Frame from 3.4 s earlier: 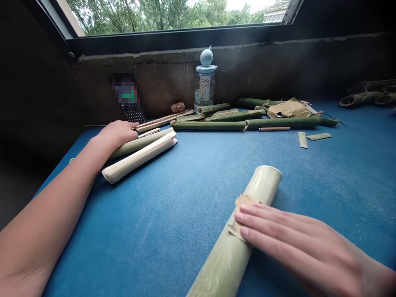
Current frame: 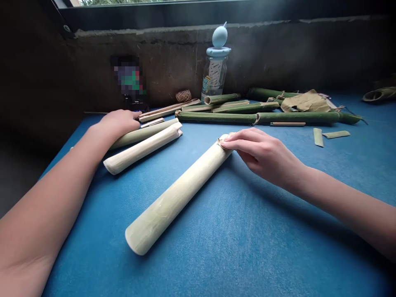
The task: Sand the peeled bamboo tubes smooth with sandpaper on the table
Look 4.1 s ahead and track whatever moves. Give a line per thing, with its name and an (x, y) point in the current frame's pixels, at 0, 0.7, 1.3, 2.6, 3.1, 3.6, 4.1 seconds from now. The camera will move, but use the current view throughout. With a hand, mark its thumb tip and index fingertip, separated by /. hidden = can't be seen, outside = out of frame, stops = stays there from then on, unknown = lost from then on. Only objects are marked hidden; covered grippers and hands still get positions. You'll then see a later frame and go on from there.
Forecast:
wide pale green peeled bamboo tube: (183, 190) (177, 186) (179, 186) (186, 198) (186, 198) (186, 200) (184, 198)
small tan piece of sandpaper: (224, 142) (212, 144) (217, 138) (205, 164) (208, 161) (195, 183) (212, 153)
left hand: (137, 125)/(140, 115) (139, 121)/(142, 107) (141, 118)/(145, 105) (140, 122)/(142, 104) (139, 122)/(145, 108) stops
right hand: (236, 149)/(219, 148) (227, 154)/(209, 157) (226, 146)/(211, 150) (223, 170)/(204, 174) (224, 176)/(203, 180) (214, 193)/(194, 188) (228, 167)/(207, 166)

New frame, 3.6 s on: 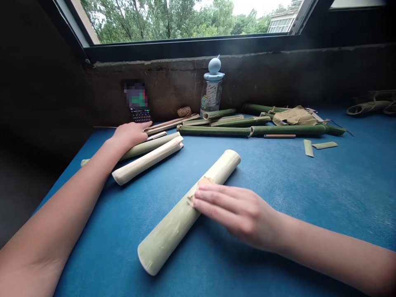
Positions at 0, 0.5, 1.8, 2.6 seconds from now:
small tan piece of sandpaper: (198, 192) (212, 165) (211, 171) (210, 172)
left hand: (144, 134)/(150, 123) (144, 135)/(151, 123) (144, 134)/(150, 125) (146, 134)/(146, 113)
right hand: (215, 202)/(197, 197) (226, 178)/(208, 177) (225, 183)/(208, 180) (226, 182)/(207, 180)

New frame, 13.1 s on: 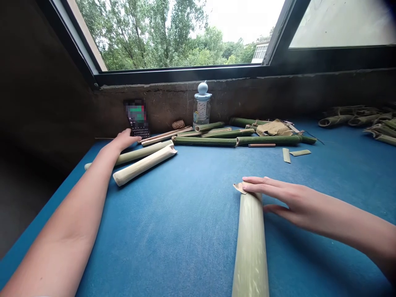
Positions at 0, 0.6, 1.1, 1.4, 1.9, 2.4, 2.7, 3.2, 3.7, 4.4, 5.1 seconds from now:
wide pale green peeled bamboo tube: (251, 243) (242, 241) (235, 240) (228, 238) (224, 215) (224, 216) (223, 215) (219, 212) (218, 211) (217, 212) (218, 209)
small tan piece of sandpaper: (241, 187) (235, 198) (229, 209) (217, 204) (225, 188) (232, 183) (235, 177) (219, 208) (241, 168) (222, 192) (226, 188)

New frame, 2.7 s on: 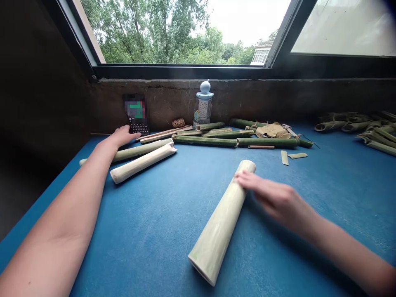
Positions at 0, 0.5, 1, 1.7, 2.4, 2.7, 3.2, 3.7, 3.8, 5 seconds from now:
wide pale green peeled bamboo tube: (225, 216) (222, 213) (220, 212) (220, 213) (219, 209) (220, 208) (221, 209) (222, 213) (223, 217) (243, 226)
small tan piece of sandpaper: (238, 177) (222, 209) (244, 169) (224, 193) (228, 189) (233, 180) (236, 177) (237, 180) (221, 210) (240, 200)
left hand: (140, 134)/(130, 128) (141, 134)/(130, 129) (139, 129)/(130, 128) (133, 123)/(129, 126) (123, 121)/(127, 120) (127, 125)/(131, 125) (125, 128)/(123, 128) unknown
right hand: (253, 198)/(231, 189) (247, 207)/(225, 203) (252, 181)/(236, 176) (242, 195)/(225, 193) (248, 189)/(231, 187) (250, 182)/(234, 181) (250, 184)/(233, 185) (252, 188)/(233, 187) (247, 202)/(228, 201) (260, 202)/(242, 200)

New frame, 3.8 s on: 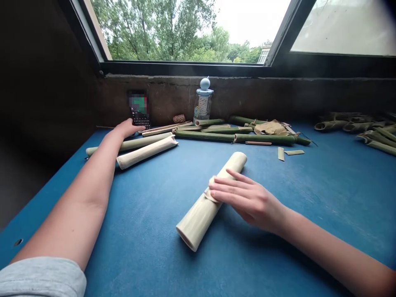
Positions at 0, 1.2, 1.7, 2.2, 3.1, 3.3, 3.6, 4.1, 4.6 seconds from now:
wide pale green peeled bamboo tube: (213, 198) (230, 205) (243, 214) (212, 194) (193, 178) (188, 173) (182, 169) stops
small tan piece of sandpaper: (211, 192) (229, 184) (261, 186) (239, 177) (211, 167) (209, 158) (196, 153) (196, 154) (200, 149)
right hand: (235, 186)/(217, 184) (246, 186)/(230, 183) (264, 178)/(268, 188) (250, 175)/(239, 175) (222, 174)/(209, 170) (221, 164)/(207, 160) (206, 157)/(195, 156) (204, 158)/(196, 158) (206, 154)/(197, 155)

